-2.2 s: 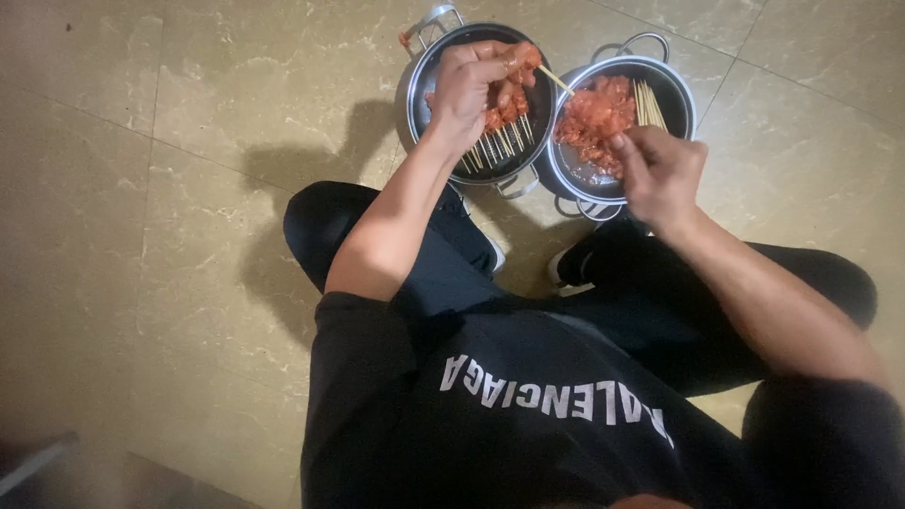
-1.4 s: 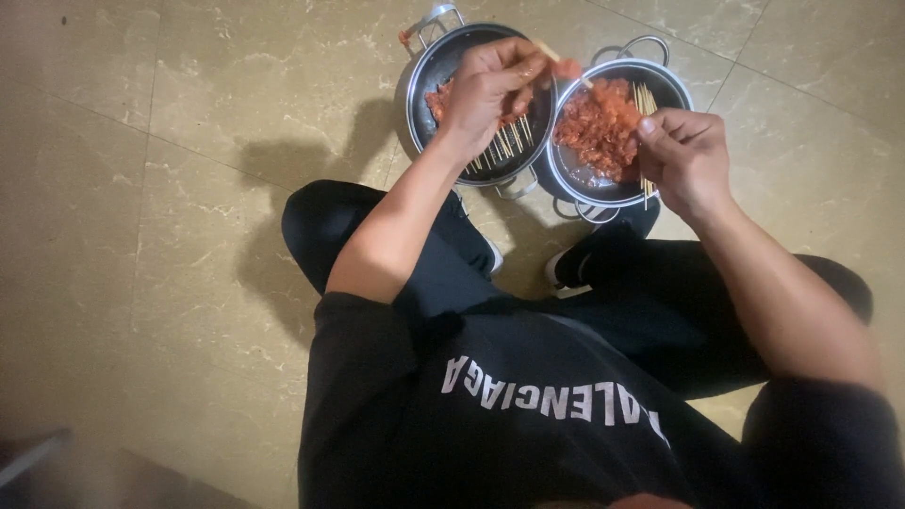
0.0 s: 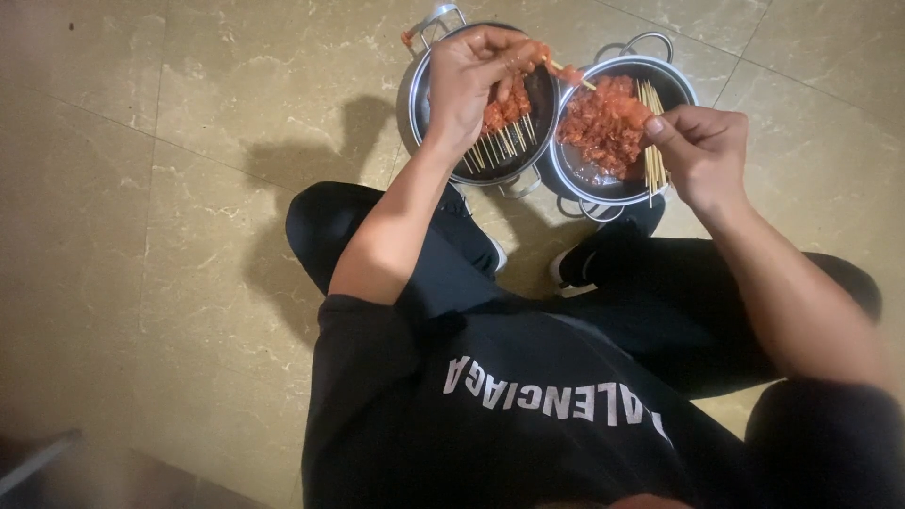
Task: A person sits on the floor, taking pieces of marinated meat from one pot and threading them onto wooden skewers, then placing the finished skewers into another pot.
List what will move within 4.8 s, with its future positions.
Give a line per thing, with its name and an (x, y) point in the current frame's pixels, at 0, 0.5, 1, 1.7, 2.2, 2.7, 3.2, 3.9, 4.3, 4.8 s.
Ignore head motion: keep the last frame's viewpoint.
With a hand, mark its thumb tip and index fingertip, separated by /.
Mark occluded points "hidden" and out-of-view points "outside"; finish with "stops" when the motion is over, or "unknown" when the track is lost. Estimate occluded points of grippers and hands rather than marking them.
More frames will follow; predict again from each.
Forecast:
wooden skewer with marinated meat: (602, 95) (589, 95) (577, 100) (581, 90) (576, 94) (569, 98) (585, 92) (591, 92) (581, 95) (574, 98)
piece of red marinated meat: (554, 65) (549, 59) (557, 71) (577, 82) (576, 86) (572, 96) (584, 85) (590, 85) (578, 87) hidden
left hand: (529, 50)/(526, 44) (527, 42)/(529, 46) (548, 57)/(554, 73) (576, 86)/(581, 82) (583, 100)/(585, 107) (579, 85)/(577, 94) (587, 99)/(585, 83) (580, 106)/(581, 105) (565, 92)/(563, 98) (553, 73)/(557, 78)
right hand: (646, 117)/(642, 137) (623, 129)/(620, 149) (597, 143)/(593, 156) (574, 149)/(570, 159) (557, 159)/(554, 171) (554, 164)/(554, 177) (576, 140)/(581, 153) (580, 144)/(588, 162) (582, 146)/(597, 170) (580, 148)/(598, 175)

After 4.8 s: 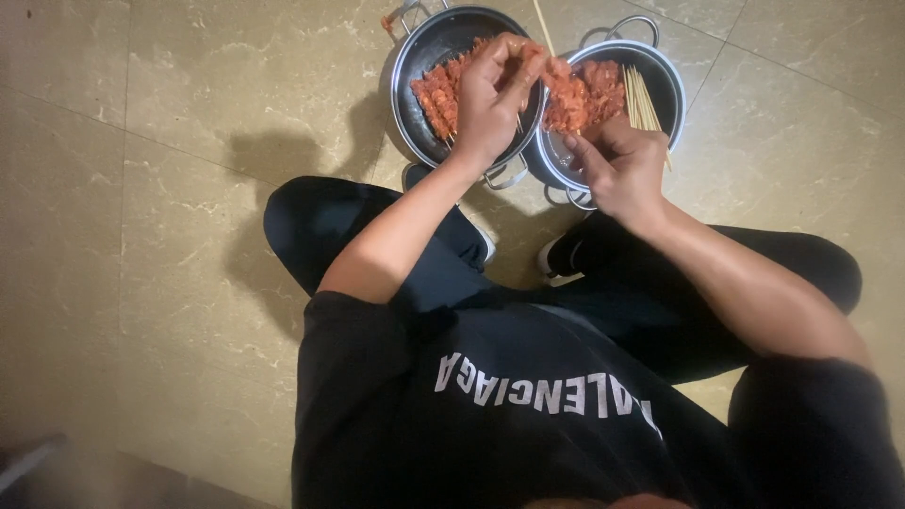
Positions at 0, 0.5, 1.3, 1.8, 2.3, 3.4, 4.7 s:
wooden skewer with marinated meat: (561, 83) (543, 99) (554, 90) (556, 91) stops
piece of red marinated meat: (530, 55) (491, 16) (497, 14) (506, 15) (518, 26) (517, 38) (510, 30)
left hand: (539, 57)/(543, 63) (498, 21)/(507, 31) (501, 31)/(501, 10) (513, 37)/(511, 16) (523, 52)/(526, 14) (517, 25)/(524, 53) (498, 17)/(506, 39)
right hand: (568, 136)/(586, 164) (576, 158)/(580, 183) (579, 143)/(590, 163) (583, 144)/(603, 173) (584, 143)/(605, 170) (583, 144)/(587, 165) (592, 139)/(599, 158)

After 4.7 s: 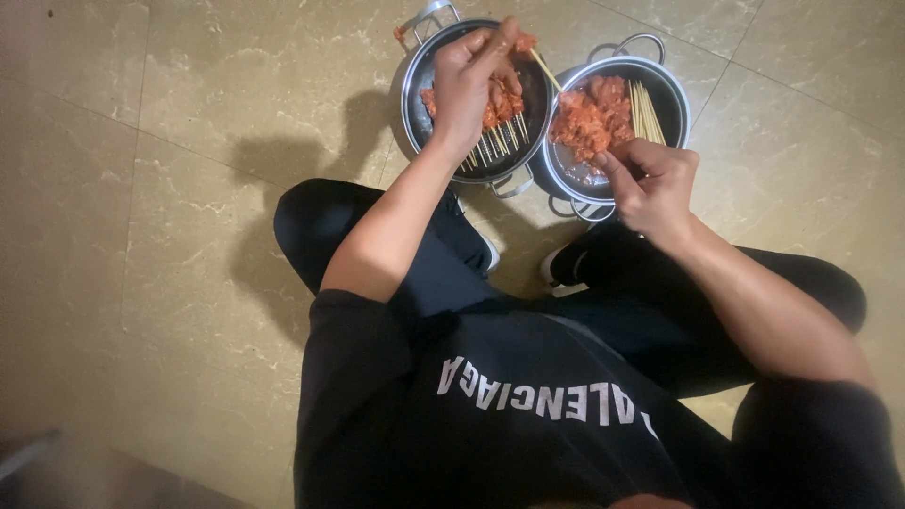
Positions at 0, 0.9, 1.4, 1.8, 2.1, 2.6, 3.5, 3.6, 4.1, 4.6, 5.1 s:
wooden skewer with marinated meat: (570, 103) (577, 105) (598, 85) (586, 86) (586, 88) (588, 87) (595, 89) (599, 89) (638, 67) (619, 82) (610, 91)
piece of red marinated meat: (522, 45) (567, 90) (591, 64) (578, 70) (578, 72) (579, 69) (585, 70) (589, 68) (627, 45) (613, 53) (602, 78)
left hand: (511, 33)/(517, 54) (552, 70)/(552, 79) (546, 68)/(560, 73) (585, 99)/(582, 110) (581, 109)/(573, 116) (596, 124)/(583, 120) (584, 115)/(580, 131) (590, 117)/(581, 136) (539, 82)/(554, 61) (540, 52)/(560, 70) (529, 67)/(539, 54)
right hand: (599, 152)/(606, 172) (599, 151)/(602, 168) (610, 138)/(608, 154) (604, 138)/(603, 158) (610, 135)/(612, 155) (610, 137)/(613, 159) (634, 140)/(626, 157) (640, 141)/(633, 159) (653, 110)/(654, 141) (629, 128)/(624, 153) (641, 139)/(640, 154)

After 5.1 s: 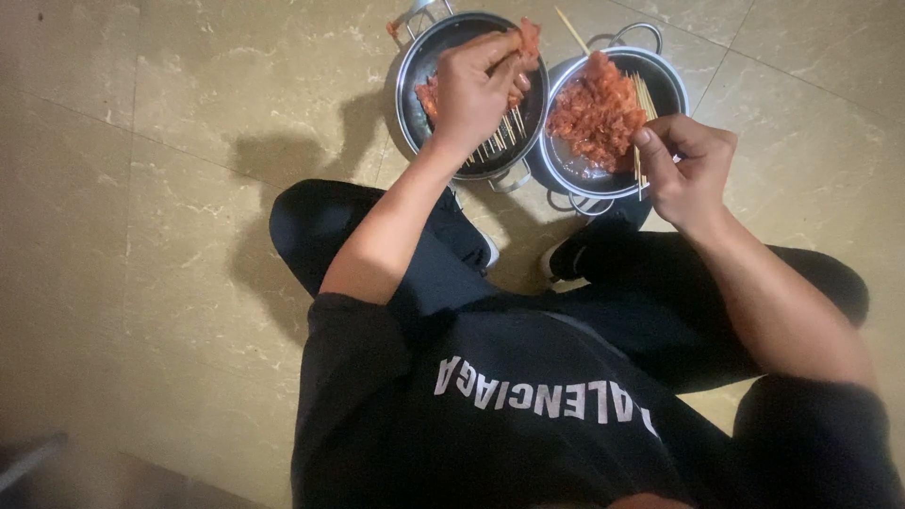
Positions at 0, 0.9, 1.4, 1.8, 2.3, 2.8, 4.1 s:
wooden skewer with marinated meat: (607, 79) (590, 89) (592, 88) (587, 94) (586, 91) (593, 93) (577, 98)
left hand: (523, 57)/(533, 43) (538, 69)/(541, 26) (538, 64)/(543, 27) (521, 37)/(538, 33) (529, 40)/(546, 45) stops
right hand: (639, 128)/(638, 143) (637, 132)/(635, 152) (636, 132)/(637, 153) (630, 135)/(627, 153) (620, 137)/(625, 158) (640, 132)/(638, 153) (612, 141)/(623, 169)

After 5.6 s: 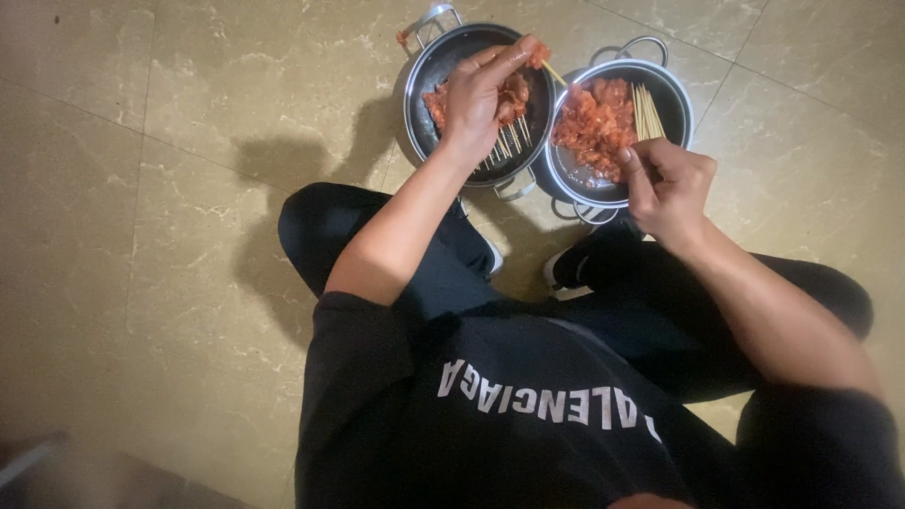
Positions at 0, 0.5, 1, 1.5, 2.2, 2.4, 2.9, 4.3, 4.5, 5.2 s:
wooden skewer with marinated meat: (581, 105) (576, 108) (573, 106) (574, 97) (573, 87) (572, 89) (575, 90) (568, 95) (570, 94) (563, 97)
piece of red marinated meat: (534, 54) (533, 61) (566, 84) (569, 82) (568, 61) (567, 64) (569, 65) (564, 71) (566, 65) (560, 76)
left hand: (527, 51)/(534, 48) (527, 57)/(536, 58) (569, 78)/(563, 98) (584, 96)/(584, 88) (586, 97)/(584, 91) (596, 123)/(587, 122) (570, 80)/(577, 71) (577, 78)/(564, 113) (575, 66)/(565, 87) (568, 65)/(557, 100)
right hand: (625, 148)/(623, 167) (613, 151)/(615, 171) (577, 169)/(580, 175) (577, 159)/(591, 176) (575, 142)/(599, 166) (568, 145)/(586, 161) (565, 149)/(577, 163) (559, 150)/(577, 172) (561, 146)/(574, 166) (556, 152)/(571, 174)

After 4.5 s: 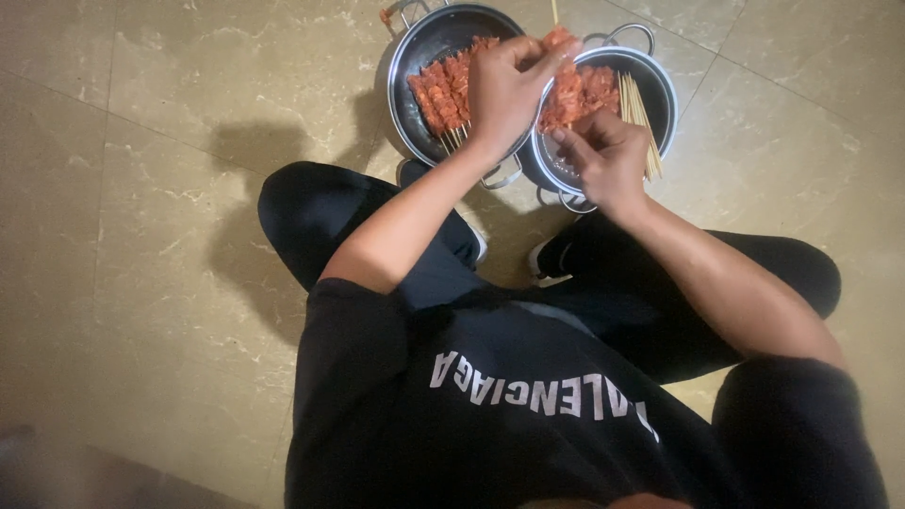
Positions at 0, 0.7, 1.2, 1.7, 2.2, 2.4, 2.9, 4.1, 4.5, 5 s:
wooden skewer with marinated meat: (563, 75) (556, 78) (560, 78) (573, 72) (565, 73) (560, 76) (560, 69) (569, 56) (546, 71) (559, 71)
left hand: (570, 45)/(558, 68) (562, 44)/(550, 82) (562, 37)/(546, 82) (578, 72)/(564, 97) (568, 49)/(573, 48) (570, 56)/(565, 75) (572, 47)/(552, 98) (550, 31)/(563, 48) (550, 33)/(553, 55) (523, 12)/(541, 28)
right hand: (553, 130)/(566, 151) (547, 136)/(562, 159) (552, 130)/(565, 148) (562, 119)/(574, 142) (555, 126)/(564, 141) (550, 131)/(565, 151) (557, 126)/(571, 141) (560, 123)/(558, 137) (543, 140)/(545, 157) (552, 132)/(560, 142)

